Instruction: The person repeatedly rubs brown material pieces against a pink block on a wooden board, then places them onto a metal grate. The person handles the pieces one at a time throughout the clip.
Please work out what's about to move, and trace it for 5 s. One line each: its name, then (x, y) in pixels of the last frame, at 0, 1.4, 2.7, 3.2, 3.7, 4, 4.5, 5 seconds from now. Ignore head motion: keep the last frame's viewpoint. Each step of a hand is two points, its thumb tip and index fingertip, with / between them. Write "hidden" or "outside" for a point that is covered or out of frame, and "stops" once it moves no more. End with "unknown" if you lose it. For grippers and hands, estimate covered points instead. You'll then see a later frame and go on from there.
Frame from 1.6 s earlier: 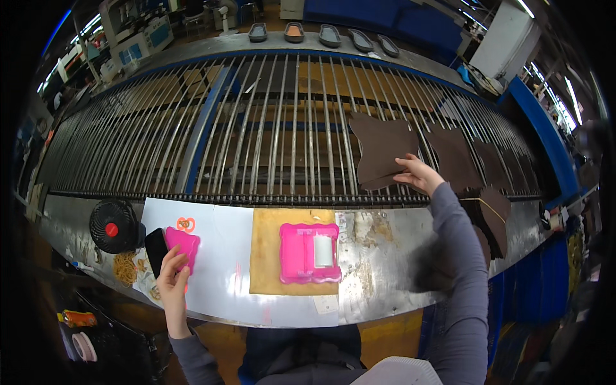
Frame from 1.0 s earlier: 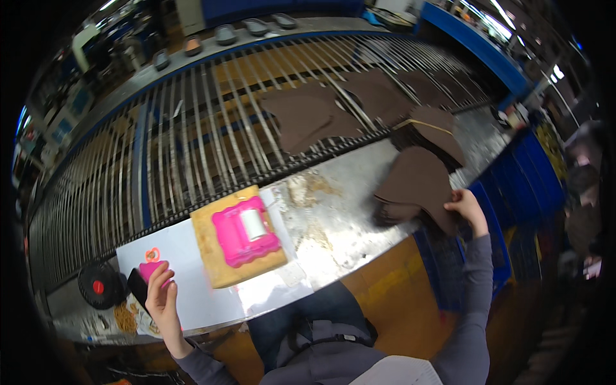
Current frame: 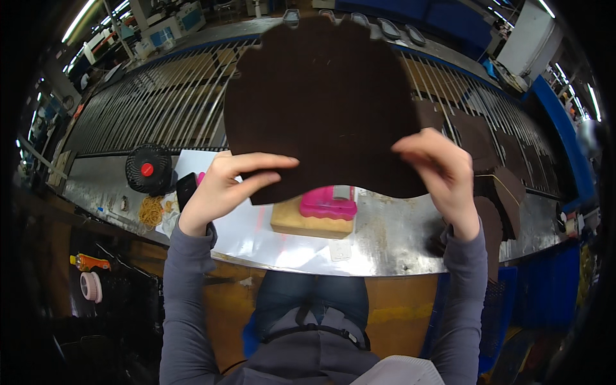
brown scalloped material piece: (320, 111) (358, 162) (359, 90) (360, 122) (376, 122) stops
brown scalloped material piece: (489, 231) (489, 231) (489, 231) (474, 241) (473, 235) (476, 231) (491, 158) (293, 127)
left hand: (274, 181)/(292, 165) (293, 178)/(317, 171) (329, 106)/(334, 93) (338, 124)/(339, 117) (293, 138)/(299, 131) (276, 161)/(286, 148) (310, 183)/(328, 170) (240, 171)/(255, 157)
right hand: (409, 160)/(402, 133) (387, 193)/(382, 184) (490, 164)/(487, 146) (483, 285)/(496, 278) (480, 274)/(492, 272) (478, 267)/(493, 263) (510, 231)/(522, 212) (355, 172)/(341, 159)

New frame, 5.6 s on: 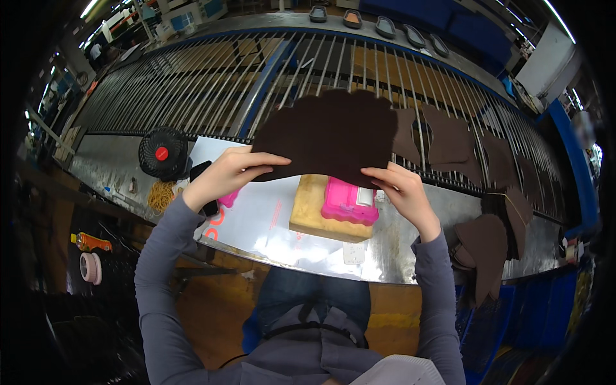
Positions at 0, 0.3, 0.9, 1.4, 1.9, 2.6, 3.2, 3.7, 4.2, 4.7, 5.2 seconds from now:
brown scalloped material piece: (327, 135) (377, 168) (458, 209) (414, 119) (390, 130) (414, 132) stops
brown scalloped material piece: (483, 248) (483, 248) (483, 248) (483, 248) (483, 248) (478, 254) (499, 186) (321, 118) (306, 128) (371, 156) (440, 199)
left hand: (269, 173)/(285, 161) (310, 175)/(332, 170) (390, 200)/(416, 201) (371, 131)/(383, 121) (354, 145)/(362, 140) (322, 122)/(327, 118) (344, 159)/(362, 150) (261, 158)/(278, 142) (252, 163)/(268, 151) (307, 168)/(329, 164) (364, 186)/(396, 191)
right hand: (378, 183)/(366, 170) (401, 203)/(395, 193) (455, 244)/(454, 236) (443, 160)/(444, 151) (415, 159)/(416, 154) (479, 291)/(490, 286) (515, 251)/(523, 236) (380, 182)/(366, 156) (361, 180)/(347, 158) (399, 199)/(393, 184) (444, 228)/(442, 220)

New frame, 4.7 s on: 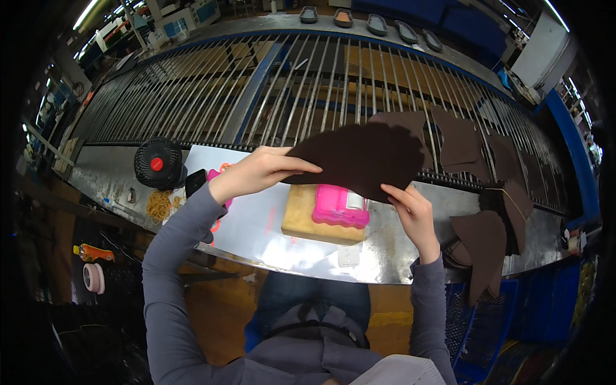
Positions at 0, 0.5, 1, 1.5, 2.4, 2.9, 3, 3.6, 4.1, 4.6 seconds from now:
brown scalloped material piece: (361, 159) (433, 199) (461, 192) (407, 99) (416, 120) stops
brown scalloped material piece: (481, 245) (481, 245) (481, 245) (481, 245) (481, 245) (478, 238) (490, 230) (316, 132) (300, 142) (300, 146)
left hand: (296, 173)/(318, 168) (355, 188)/(387, 193) (413, 157)/(427, 161) (273, 124)/(289, 121) (259, 211)/(272, 206) (276, 229)/(292, 226) (273, 232)/(294, 233) (263, 193)/(273, 169) (244, 176)/(254, 159) (245, 178)/(256, 164)
right hand: (392, 200)/(385, 186) (440, 228)/(438, 219) (497, 203)/(502, 181) (421, 118)/(421, 111) (502, 229)/(508, 220) (489, 264)/(498, 258) (505, 251)/(511, 241) (396, 156)/(377, 141) (355, 181)/(340, 156) (354, 182)/(339, 160)

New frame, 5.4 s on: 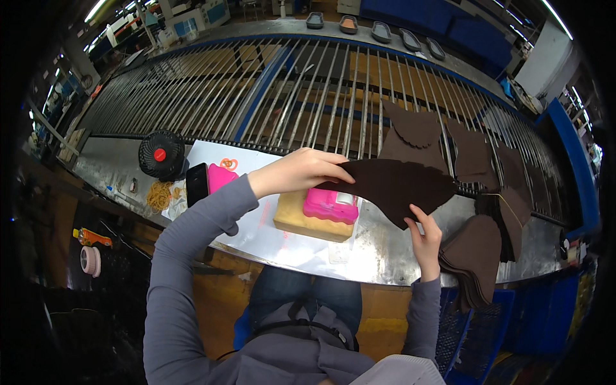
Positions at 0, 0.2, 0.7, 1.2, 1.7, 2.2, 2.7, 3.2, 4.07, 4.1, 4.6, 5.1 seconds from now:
brown scalloped material piece: (397, 187) (428, 199) (462, 173) (409, 124) (422, 136) stops
brown scalloped material piece: (475, 250) (475, 250) (475, 250) (475, 250) (475, 250) (472, 250) (471, 249) (457, 165) (287, 137) (286, 137) (351, 158) (434, 204)
left hand: (330, 180)/(351, 179) (358, 190)/(381, 191) (401, 149)/(419, 140) (211, 164)/(210, 152) (233, 197)/(233, 186) (242, 194)/(245, 184) (230, 206)/(233, 194) (317, 222)/(331, 208) (243, 174)/(257, 162) (244, 174)/(258, 162) (296, 177)/(314, 171) (363, 198)/(389, 199)
right hand: (407, 221)/(411, 207) (437, 233)/(441, 220) (482, 195)/(489, 174) (421, 141)/(427, 131) (437, 181)/(445, 168) (477, 283)/(489, 284) (485, 275)/(497, 276) (488, 245)/(497, 224) (347, 182)/(335, 167) (348, 182)/(336, 168) (386, 200)/(379, 189) (438, 241)/(437, 233)

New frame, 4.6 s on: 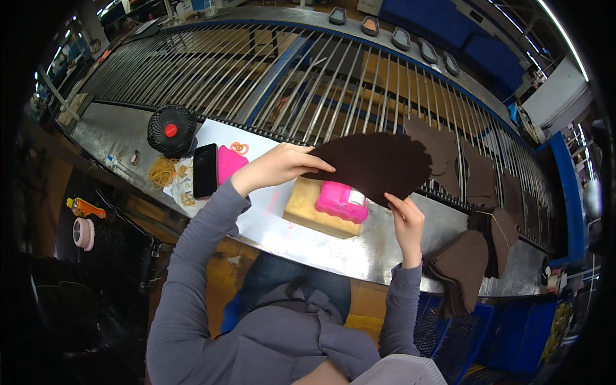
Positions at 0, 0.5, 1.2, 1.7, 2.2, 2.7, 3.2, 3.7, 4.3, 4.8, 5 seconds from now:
brown scalloped material piece: (373, 164) (437, 216) (431, 133) (378, 119) (391, 127) stops
brown scalloped material piece: (462, 264) (462, 264) (462, 264) (459, 269) (458, 267) (496, 195) (331, 128) (306, 131) (372, 165) (434, 208) (456, 197)
left hand: (313, 172)/(331, 168) (372, 200)/(396, 204) (386, 124)/(399, 115) (350, 124)/(358, 117) (325, 122)/(330, 117) (348, 172)/(365, 167) (274, 153)/(289, 141) (260, 155)/(271, 144) (315, 169)/(334, 166) (380, 196)/(402, 200) (399, 194)/(421, 196)
right hand: (391, 204)/(387, 194) (433, 249)/(433, 242) (497, 203)/(498, 187) (457, 305)/(473, 301) (465, 301)/(477, 303) (512, 262)/(522, 245) (384, 180)/(388, 160) (360, 178)/(353, 168) (394, 208)/(392, 200) (433, 245)/(434, 241) (463, 252)/(465, 247)

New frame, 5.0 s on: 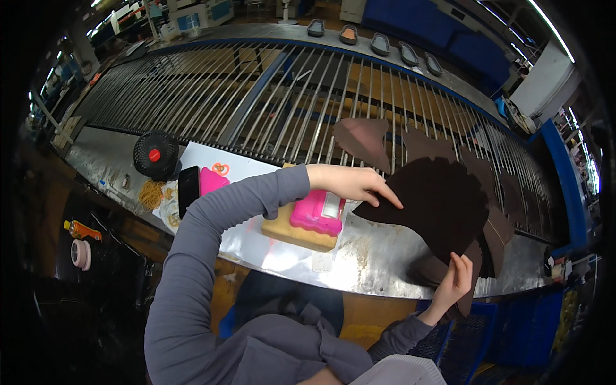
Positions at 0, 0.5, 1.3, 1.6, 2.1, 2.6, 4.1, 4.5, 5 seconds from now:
brown scalloped material piece: (435, 202) (356, 137) (366, 148) stops
brown scalloped material piece: (454, 266) (454, 266) (452, 270) (449, 266) (471, 265) (417, 265) (315, 155) (366, 191) (428, 225)
left hand: (375, 204)/(398, 205) (328, 146)/(336, 140) (254, 183)/(262, 174) (249, 207)/(256, 195) (294, 236)/(305, 227) (354, 287)/(370, 282) (256, 170)/(270, 160) (304, 186)/(324, 184) (365, 208)/(385, 212)
right hand: (451, 257)/(452, 252) (393, 165)/(393, 161) (461, 300)/(472, 299) (460, 296)/(472, 299) (478, 314)/(486, 302) (452, 332)/(453, 321) (354, 201)/(346, 191) (378, 223)/(376, 217) (445, 265)/(444, 259)

